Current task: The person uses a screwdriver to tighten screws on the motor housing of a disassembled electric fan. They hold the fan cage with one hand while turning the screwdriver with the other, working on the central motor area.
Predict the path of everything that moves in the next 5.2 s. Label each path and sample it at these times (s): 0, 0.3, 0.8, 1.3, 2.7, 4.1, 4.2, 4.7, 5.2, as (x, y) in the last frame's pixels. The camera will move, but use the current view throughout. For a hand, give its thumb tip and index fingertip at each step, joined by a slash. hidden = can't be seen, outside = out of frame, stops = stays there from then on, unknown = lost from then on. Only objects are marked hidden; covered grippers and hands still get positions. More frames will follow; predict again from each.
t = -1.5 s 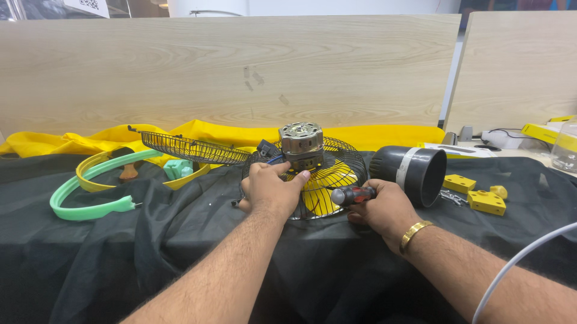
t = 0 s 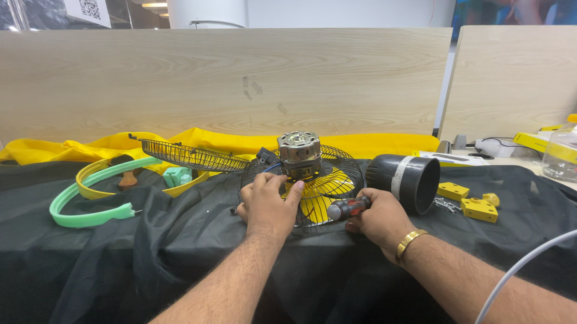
left hand: (301, 187)/(285, 180) (300, 188)/(290, 178) (299, 188)/(295, 182) (301, 190)/(295, 189) (299, 179)/(291, 173) (285, 175)/(274, 160) (282, 174)/(272, 158) (277, 174)/(273, 160) (274, 169)/(273, 160)
right hand: (346, 217)/(350, 211) (347, 217)/(350, 212) (346, 216)/(349, 211) (345, 211)/(350, 209) (342, 209)/(348, 204) (338, 203)/(345, 206) (338, 203)/(346, 206) (339, 203)/(347, 206) (340, 207)/(348, 206)

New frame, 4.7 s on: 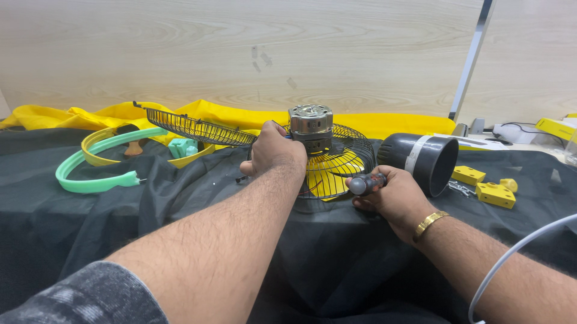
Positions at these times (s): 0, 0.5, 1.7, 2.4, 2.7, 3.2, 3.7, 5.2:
left hand: (286, 149)/(283, 135) (283, 144)/(283, 135) (286, 147)/(285, 138) (291, 153)/(286, 139) (294, 149)/(286, 139) (297, 150)/(287, 139) (289, 152)/(286, 139) (300, 149)/(288, 139)
right hand: (349, 182)/(357, 185) (349, 187)/(357, 185) (349, 185)/(359, 186) (350, 186)/(360, 186) (352, 191)/(359, 186) (354, 194)/(359, 186) stops

